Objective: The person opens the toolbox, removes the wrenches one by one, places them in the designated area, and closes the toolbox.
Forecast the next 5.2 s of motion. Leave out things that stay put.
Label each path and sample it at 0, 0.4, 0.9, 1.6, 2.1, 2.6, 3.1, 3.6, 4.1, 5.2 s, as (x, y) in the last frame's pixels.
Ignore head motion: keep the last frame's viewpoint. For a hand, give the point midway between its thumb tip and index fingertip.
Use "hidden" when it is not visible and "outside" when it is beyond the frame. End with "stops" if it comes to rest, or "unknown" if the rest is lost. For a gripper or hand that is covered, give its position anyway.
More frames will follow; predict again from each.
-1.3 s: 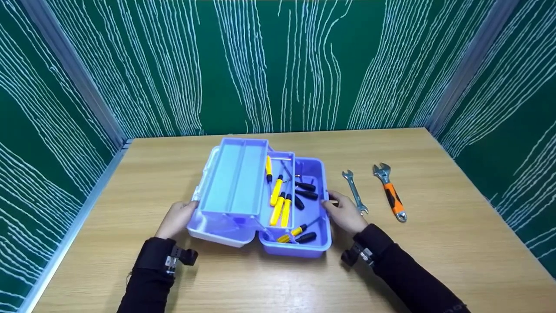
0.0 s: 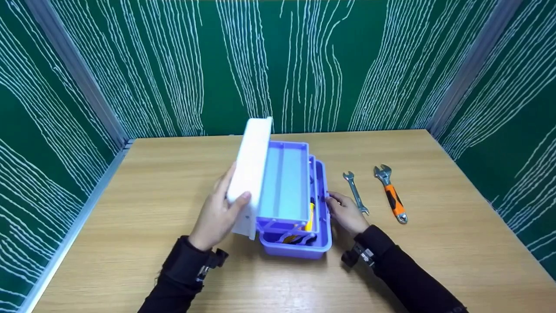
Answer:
purple toolbox with white lid: (283, 193) (289, 193) (294, 195) (296, 200) stops
left hand: (253, 174) (291, 183) (329, 204) unknown
right hand: (337, 193) (336, 194) (338, 193) (338, 192) (336, 199) (336, 204) (354, 198) (348, 190) (340, 188) (340, 195)

